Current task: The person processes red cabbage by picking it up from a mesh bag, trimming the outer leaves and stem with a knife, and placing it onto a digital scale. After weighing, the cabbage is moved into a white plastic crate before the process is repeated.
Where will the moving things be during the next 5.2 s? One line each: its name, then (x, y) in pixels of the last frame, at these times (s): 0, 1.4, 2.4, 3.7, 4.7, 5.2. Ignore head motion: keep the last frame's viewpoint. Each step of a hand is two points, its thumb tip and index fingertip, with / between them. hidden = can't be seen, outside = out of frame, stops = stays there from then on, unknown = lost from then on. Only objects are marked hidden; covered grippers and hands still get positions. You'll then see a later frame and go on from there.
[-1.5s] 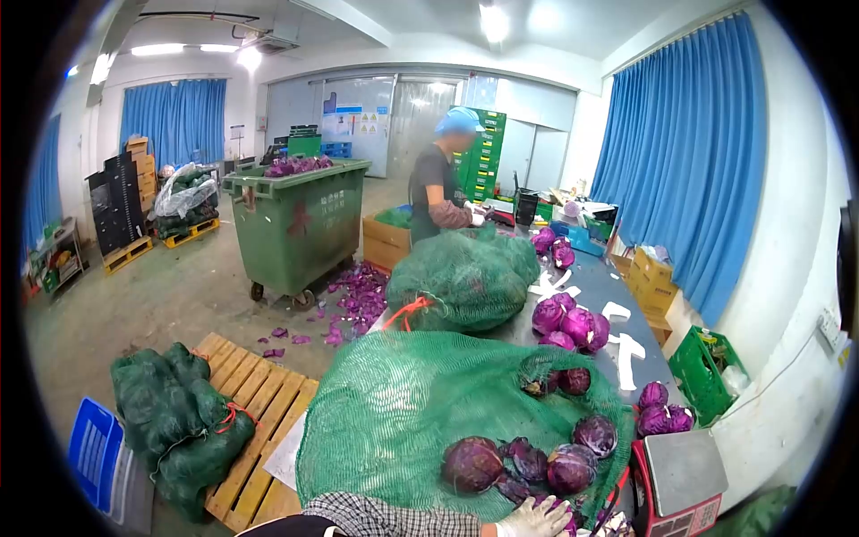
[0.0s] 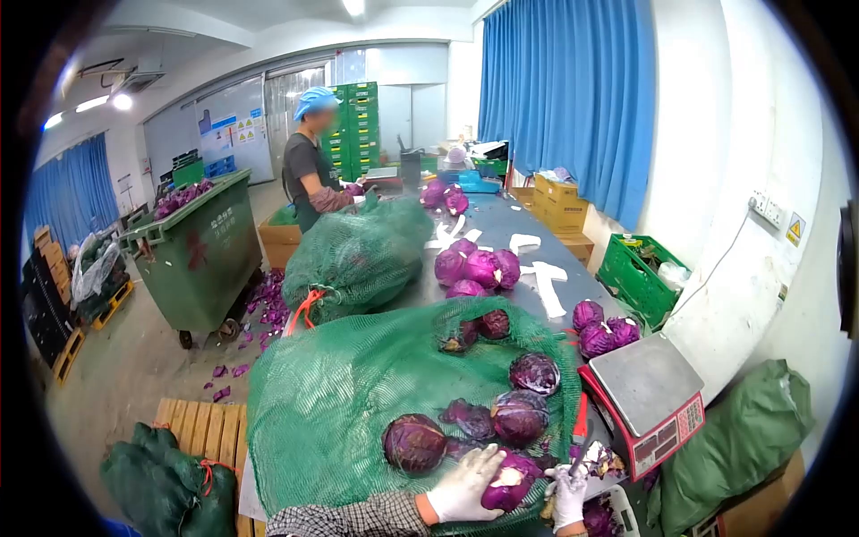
trimmed bright purple cabbage: (507, 481) (525, 288) (518, 291) stops
dark red cabbage: (413, 443) hidden (419, 442) (510, 487) (544, 477) (542, 469)
knife with wooden handle: (565, 481) (566, 459) (563, 464) (546, 505) (564, 509) (555, 500)
left hand: (499, 509)/(500, 449) (529, 288)/(524, 270) (420, 457)/(407, 407) (486, 521)/(505, 452) (541, 507)/(558, 444) (541, 498)/(552, 437)
right hand: (562, 469)/(559, 470) (552, 479)/(552, 471) (550, 479)/(551, 468) (545, 500)/(535, 508) (551, 518)/(557, 510) (551, 510)/(558, 511)

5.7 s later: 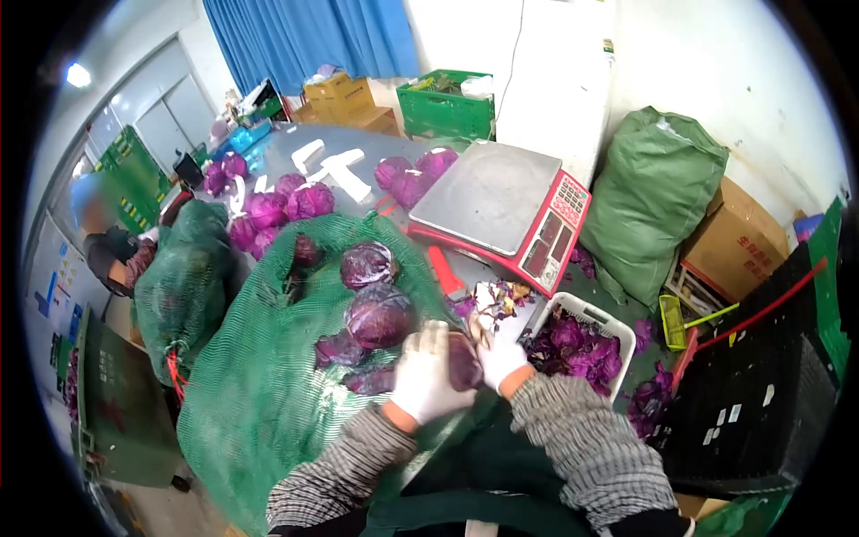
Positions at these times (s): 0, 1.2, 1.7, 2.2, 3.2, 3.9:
dark red cabbage: (450, 362) (420, 393) (402, 404) (409, 393) (433, 403) (435, 394)
knife with wooden handle: (481, 330) (420, 361) (453, 370) (505, 355) (436, 379) (501, 367)
left hand: (470, 391)/(436, 323) (449, 412)/(402, 361) (418, 444)/(378, 379) (434, 421)/(385, 360) (452, 431)/(418, 370) (445, 430)/(414, 358)
right hand: (478, 352)/(482, 343) (437, 377)/(426, 349) (448, 375)/(442, 381) (503, 384)/(510, 349) (451, 401)/(445, 377) (493, 387)/(498, 352)

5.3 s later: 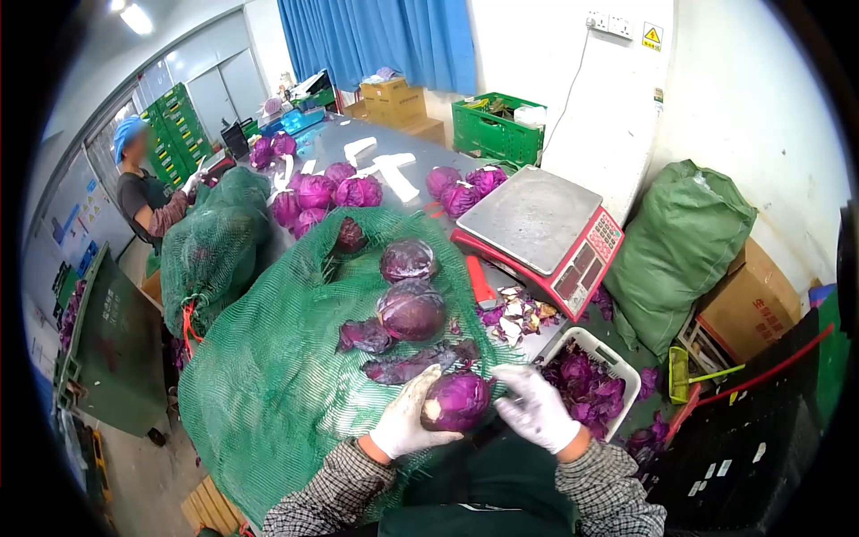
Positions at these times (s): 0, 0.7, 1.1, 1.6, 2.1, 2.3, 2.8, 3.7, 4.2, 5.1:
dark red cabbage: (456, 401) (422, 387) (418, 418) (398, 428) (438, 400) (438, 400) (445, 412) (448, 415) (448, 415) (442, 407)
knife with wooden handle: (499, 373) (537, 381) (454, 403) (555, 351) (473, 393) (461, 386) (492, 375) (460, 400) (487, 376) (564, 353)
left hand: (457, 437)/(439, 372) (435, 419)/(404, 359) (429, 459)/(395, 389) (381, 439)/(392, 392) (449, 425)/(432, 368) (450, 425)/(430, 367) (451, 446)/(438, 376) (452, 448)/(437, 363) (446, 451)/(436, 369) (454, 439)/(422, 374)
right hand: (499, 403)/(497, 375) (528, 395)/(540, 374) (443, 432)/(449, 399) (539, 368)/(545, 354) (462, 412)/(470, 391) (472, 402)/(476, 394) (481, 404)/(487, 378) (466, 414)/(465, 400) (473, 396)/(479, 369) (535, 358)/(550, 329)

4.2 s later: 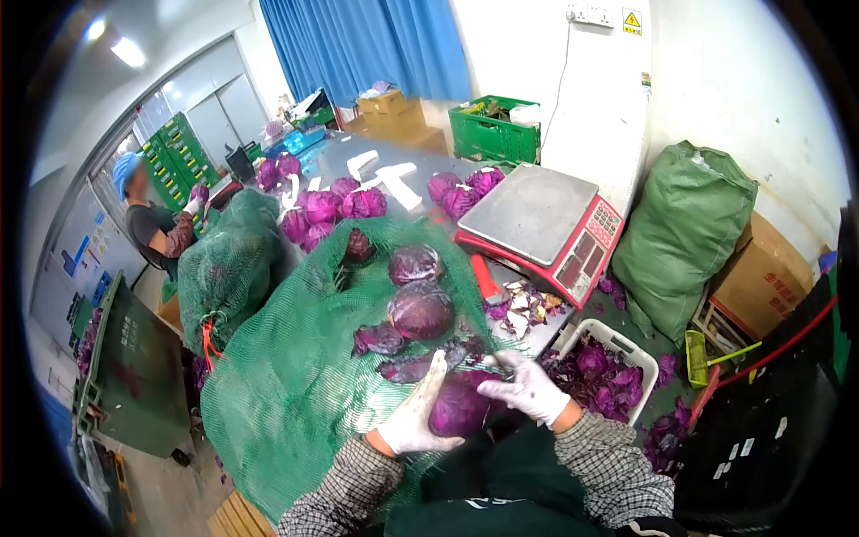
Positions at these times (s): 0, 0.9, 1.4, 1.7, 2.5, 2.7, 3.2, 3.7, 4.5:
dark red cabbage: (459, 405) (451, 396) (454, 384) (463, 387) (450, 393) (473, 400) (472, 400) (480, 388) (490, 375)
knife with wooden handle: (494, 365) (566, 337) (501, 369) (533, 353) (611, 330) (530, 363) (481, 385) (499, 389) (502, 369)
left hand: (460, 442)/(444, 361) (466, 428)/(429, 365) (470, 410)/(434, 357) (480, 411)/(445, 358) (465, 423)/(428, 367) (486, 438)/(463, 364) (495, 435)/(456, 368) (503, 416)/(460, 360) (515, 397)/(473, 349)
right hand: (481, 385)/(486, 360) (538, 343)/(551, 314) (501, 372)/(500, 365) (527, 368)/(532, 342) (608, 342)/(625, 324) (518, 389)/(528, 357) (492, 398)/(496, 389) (502, 406)/(507, 371) (503, 380)/(512, 363)

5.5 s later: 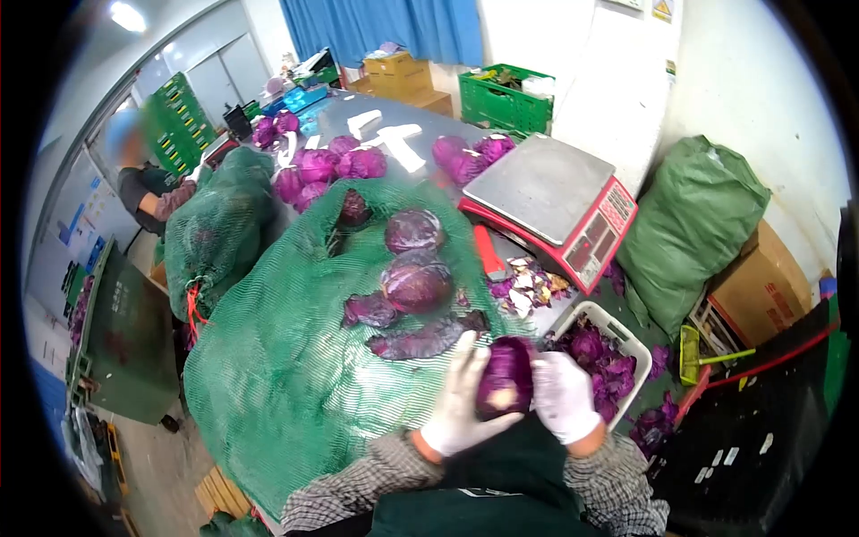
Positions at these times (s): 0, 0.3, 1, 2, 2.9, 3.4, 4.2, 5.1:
dark red cabbage: (505, 379) (605, 365) (605, 365) hidden hidden hidden hidden hidden
large dark red cabbage: (417, 282) (417, 282) (385, 311) (461, 349) (469, 353) (437, 379) (434, 381) (435, 367)
knife with wooden handle: (534, 357) (700, 339) (537, 401) (516, 375) (498, 327) (464, 362) (487, 356) (511, 369)
left hand: (514, 419)/(487, 347) (503, 353)/(478, 268) (339, 295)/(379, 287) (482, 389)/(442, 308) (481, 387)/(456, 314) (459, 415)/(419, 334) (457, 406)/(407, 349) (454, 393)/(410, 331)
right hand: (540, 363)/(539, 363) (691, 355)/(691, 341) (527, 426)/(518, 414) (506, 390)/(508, 376) (501, 349)/(506, 344) (466, 385)/(468, 360) (480, 355)/(480, 363) (495, 386)/(508, 349)

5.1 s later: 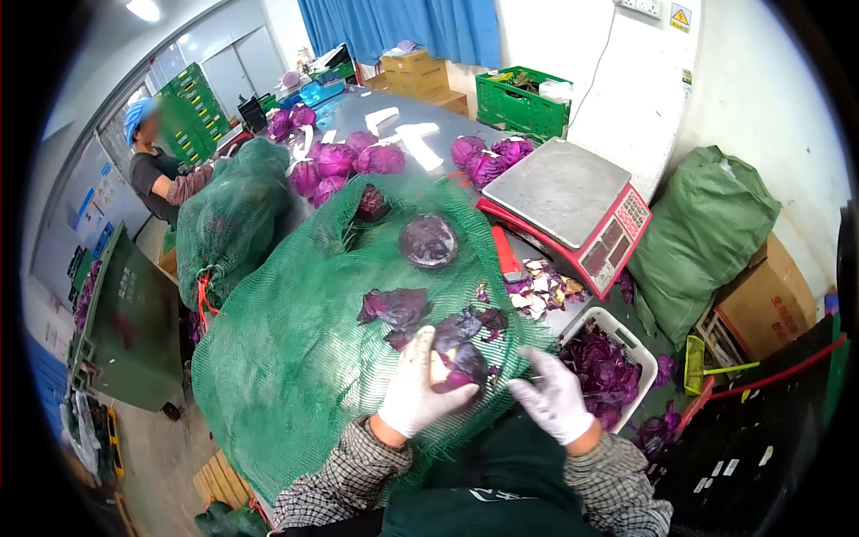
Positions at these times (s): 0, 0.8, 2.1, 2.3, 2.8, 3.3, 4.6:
large dark red cabbage: (451, 365) (455, 376) (458, 380) (426, 372) (454, 381) (459, 380) (399, 339)
knife with wooden handle: (526, 369) (539, 352) (529, 325) (635, 341) (461, 363) (467, 359) (537, 367)
left hand: (469, 391)/(428, 328) (465, 395)/(427, 341) (463, 414)/(432, 346) (424, 391)/(406, 344) (461, 416)/(442, 347) (465, 414)/(448, 347) (388, 310)/(388, 314)
right hand: (511, 386)/(524, 350) (535, 356)/(538, 351) (525, 335)/(530, 332) (627, 345)/(634, 340) (475, 386)/(477, 375) (477, 382)/(486, 370) (522, 384)/(522, 381)

